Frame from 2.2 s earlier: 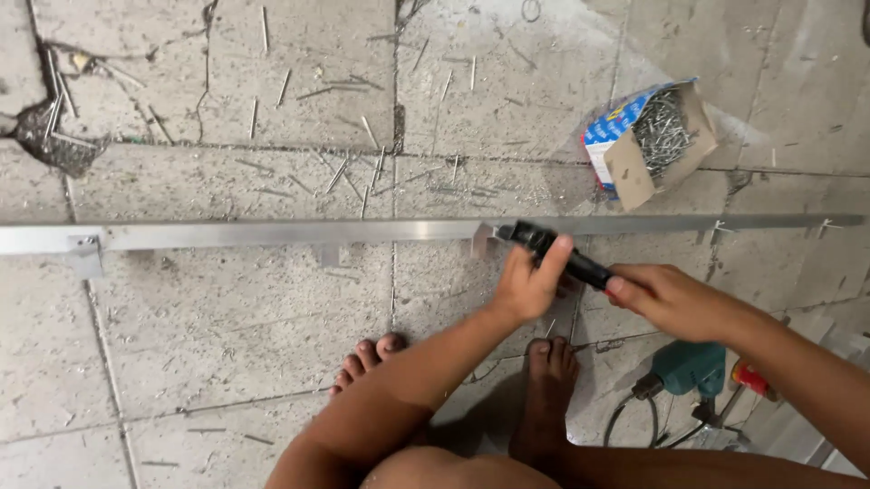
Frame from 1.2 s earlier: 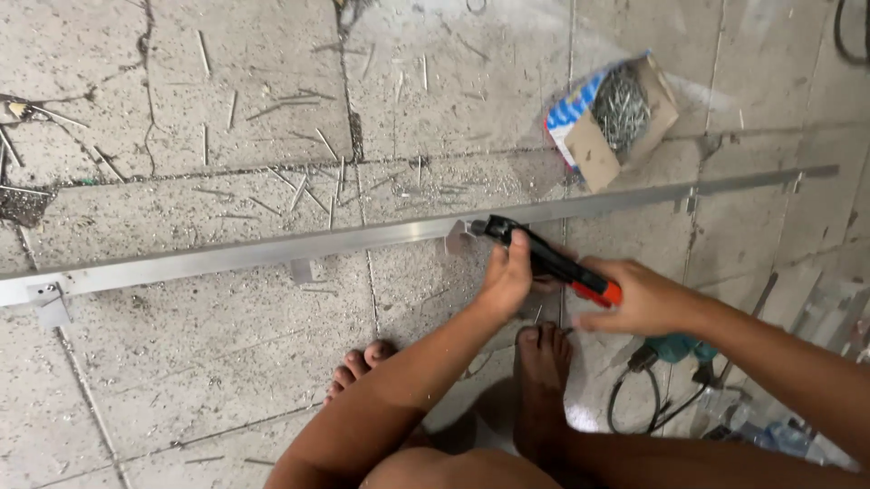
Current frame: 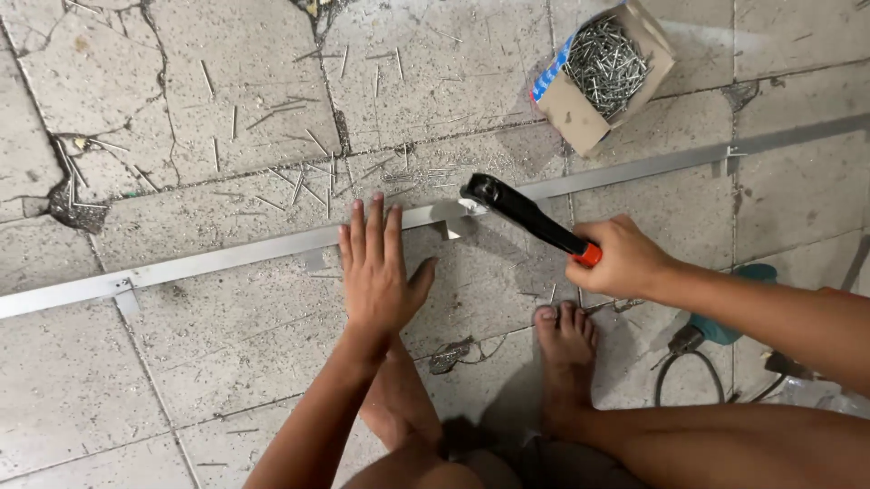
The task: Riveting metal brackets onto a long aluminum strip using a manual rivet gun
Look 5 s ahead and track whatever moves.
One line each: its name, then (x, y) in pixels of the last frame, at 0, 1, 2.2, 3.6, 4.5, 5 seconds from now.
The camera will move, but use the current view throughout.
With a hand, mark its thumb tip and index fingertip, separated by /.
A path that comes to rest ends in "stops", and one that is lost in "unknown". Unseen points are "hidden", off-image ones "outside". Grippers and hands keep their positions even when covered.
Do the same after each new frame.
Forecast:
black rivet gun with orange handles: (530, 220) (510, 221) (547, 309) (553, 222) (534, 239) (510, 237)
long aluminum strip with brackets: (435, 213) (537, 176) (537, 176) (404, 200) (418, 226) (410, 210)
left hand: (431, 257)/(393, 206) (530, 256)/(514, 226) (541, 312)/(523, 290) (389, 216)/(392, 195) (416, 252)/(405, 223) (403, 207)/(386, 207)
right hand: (567, 263)/(584, 258) (617, 211)/(630, 237) (547, 267)/(517, 257) (566, 296)/(569, 277) (557, 301)/(569, 296) (543, 277)/(551, 283)

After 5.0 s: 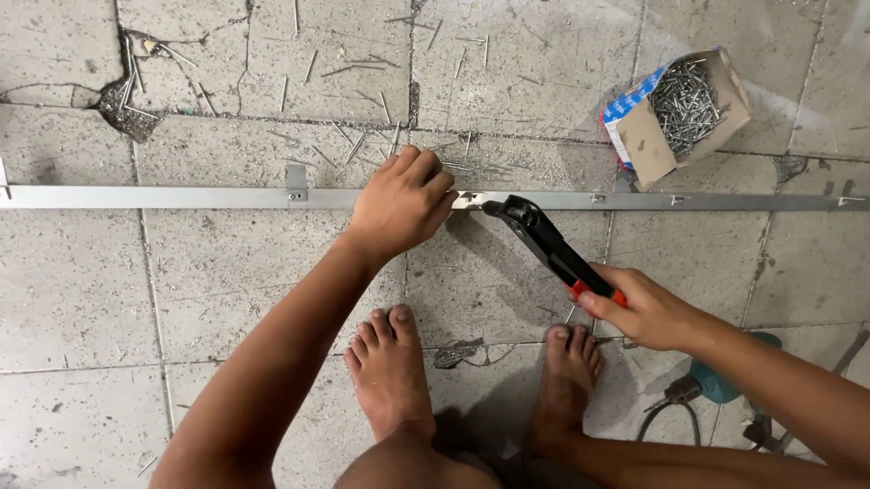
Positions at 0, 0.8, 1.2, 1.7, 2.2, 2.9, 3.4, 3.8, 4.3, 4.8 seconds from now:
black rivet gun with orange handles: (553, 249) (537, 253) (533, 240) (521, 243) (534, 255) (539, 248) (543, 252) (541, 248) (553, 245) (582, 249)
long aluminum strip with brackets: (455, 200) (447, 201) (423, 201) stops
left hand: (457, 193)/(441, 189) (464, 220)/(455, 200) (530, 224)/(539, 208) (490, 199)/(527, 227) (514, 210)/(537, 227) (515, 220)/(542, 222) (518, 228)/(540, 228) (517, 220)/(539, 229) (520, 212)/(557, 222) (584, 241)/(600, 230)
right hand: (579, 295)/(581, 303) (562, 291)/(561, 278) (564, 273)/(567, 298) (547, 278)/(550, 274) (537, 328)/(540, 257) (607, 307)/(587, 287) (584, 333)/(597, 308) (557, 305)/(564, 266) (600, 311)/(587, 259) (601, 303)/(614, 288)

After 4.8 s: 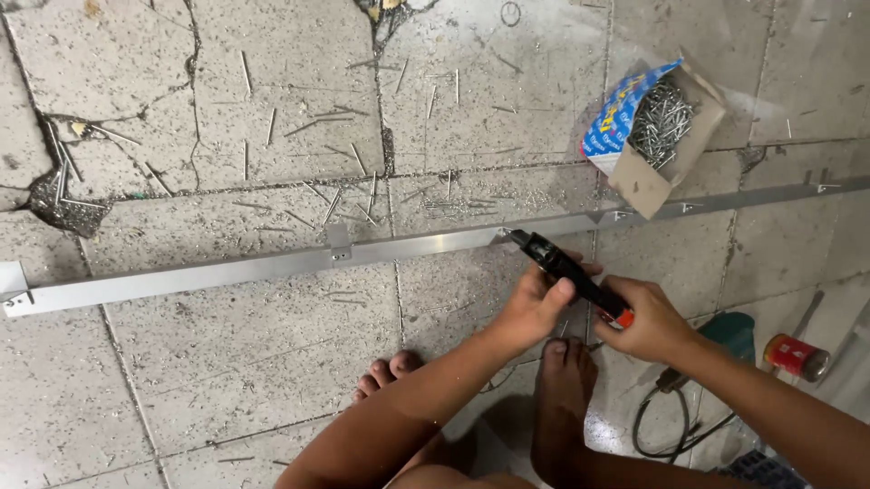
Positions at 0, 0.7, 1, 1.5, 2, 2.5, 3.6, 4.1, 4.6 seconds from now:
black rivet gun with orange handles: (574, 277) (557, 272) (574, 364) (575, 357) (582, 350) (578, 353) (460, 322) (429, 321) (430, 304)
silver blind rivet: hidden hidden hidden (706, 118) (654, 329) (667, 327) hidden hidden hidden
left hand: (580, 282)/(590, 261) (580, 314)/(549, 280) (567, 396)/(553, 354) (564, 389)/(551, 348) (565, 383)/(558, 340) (563, 377)/(547, 340) (446, 302)/(439, 321) (398, 281)/(401, 308) (374, 276)/(411, 287)
right hand: (595, 323)/(605, 306) (697, 307)/(704, 324) (659, 128)/(657, 98) (697, 122)/(694, 117) (659, 325)/(662, 318) (669, 333)/(650, 321) (486, 369)/(493, 359) (460, 368)/(460, 353) (465, 351)/(482, 341)

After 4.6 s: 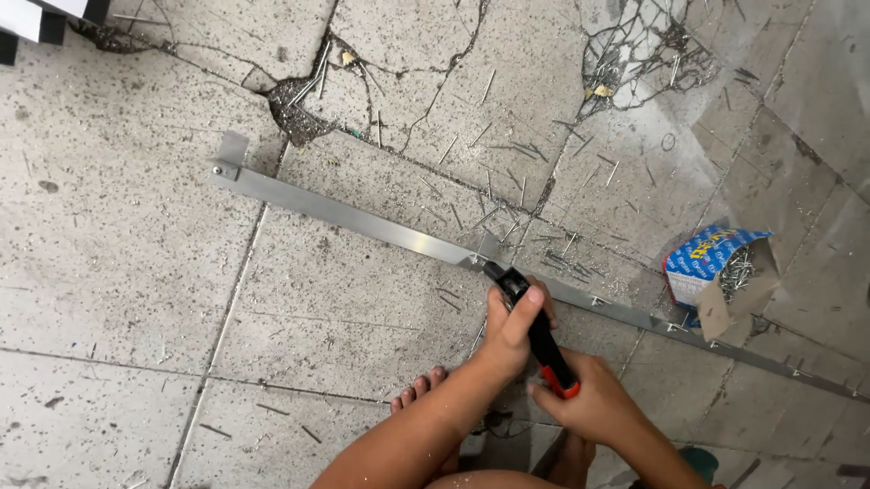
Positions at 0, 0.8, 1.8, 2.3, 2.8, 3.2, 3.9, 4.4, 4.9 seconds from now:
black rivet gun with orange handles: (540, 334) (535, 332) (606, 349) (662, 399) (609, 445) (617, 432) (673, 410) (678, 352) (622, 356)
long aluminum strip with brackets: (557, 291) (557, 291) (557, 291) (557, 291) (557, 291) (557, 291) (557, 291) (557, 291) (598, 318)
silver blind rivet: hidden hidden hidden hidden hidden (789, 283) (651, 354) (632, 286) hidden
left hand: (539, 291)/(547, 313) (528, 297)/(545, 322) (655, 348)/(639, 335) (648, 447)/(663, 401) (603, 476)/(612, 428) (613, 471)/(613, 423) (697, 459)/(671, 408) (576, 302)/(602, 258) (552, 306)/(550, 306)
right hand: (535, 388)/(553, 385) (540, 378)/(543, 373) (585, 393)/(595, 395) (743, 437)/(719, 407) (732, 261)/(732, 254) (780, 285)/(788, 284) (766, 450)/(723, 371) (666, 407)/(665, 405) (652, 390)/(636, 412)

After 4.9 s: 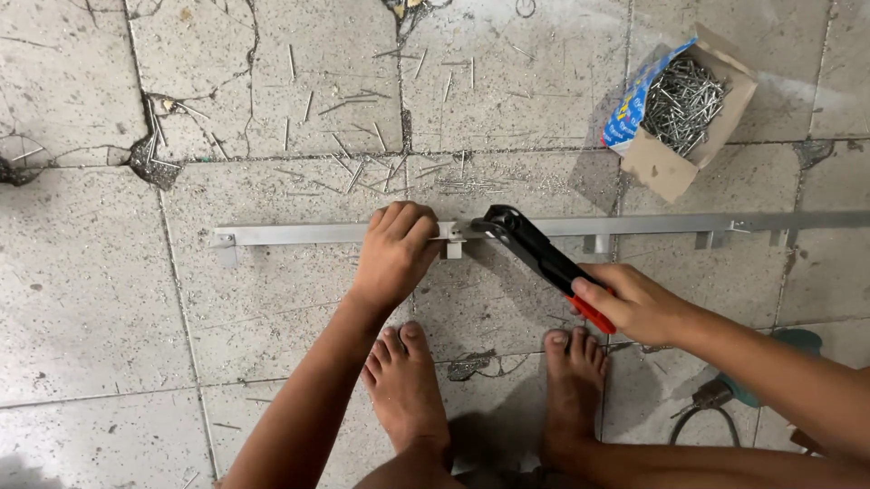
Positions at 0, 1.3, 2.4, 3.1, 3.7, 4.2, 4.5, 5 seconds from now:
black rivet gun with orange handles: (541, 258) (513, 254) (513, 262) (517, 267) (515, 275) (531, 364) (533, 351) (522, 315)
long aluminum strip with brackets: (557, 227) (615, 206) stops
left hand: (444, 235)/(432, 236) (487, 280)/(468, 262) (478, 226)/(533, 254) (469, 226)/(528, 254) (521, 330)/(516, 275) (527, 401)/(517, 353) (533, 391)/(513, 349) (557, 359)/(517, 322)
right hand: (579, 282)/(580, 311) (538, 278)/(565, 308) (539, 325)/(565, 322) (538, 321)/(556, 320) (610, 283)/(591, 266) (685, 213)/(693, 207) unknown

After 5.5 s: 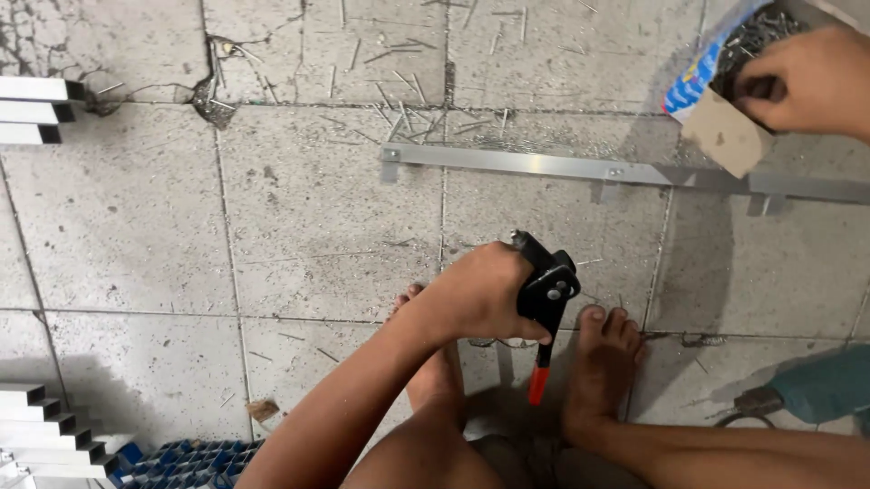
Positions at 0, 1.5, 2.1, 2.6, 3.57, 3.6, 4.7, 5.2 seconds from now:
black rivet gun with orange handles: (544, 296) (574, 298) (632, 197) (504, 158) (450, 179) (449, 179) (451, 169) (438, 180)
silver blind rivet: hidden (564, 220) (633, 130) (418, 121) hidden hidden hidden hidden
left hand: (543, 339)/(521, 295) (552, 300)/(548, 284) (551, 219)/(564, 208) (487, 131)/(475, 144) (387, 132)/(435, 153) (382, 134)/(437, 154) (393, 130)/(432, 157) (388, 141)/(439, 163)
right hand: (744, 103)/(741, 91) (564, 235)/(545, 200) (563, 292)/(576, 234) (535, 297)/(530, 234) (514, 245)/(521, 219) (514, 244)/(523, 221) (498, 238)/(514, 213) (487, 241)/(498, 229)

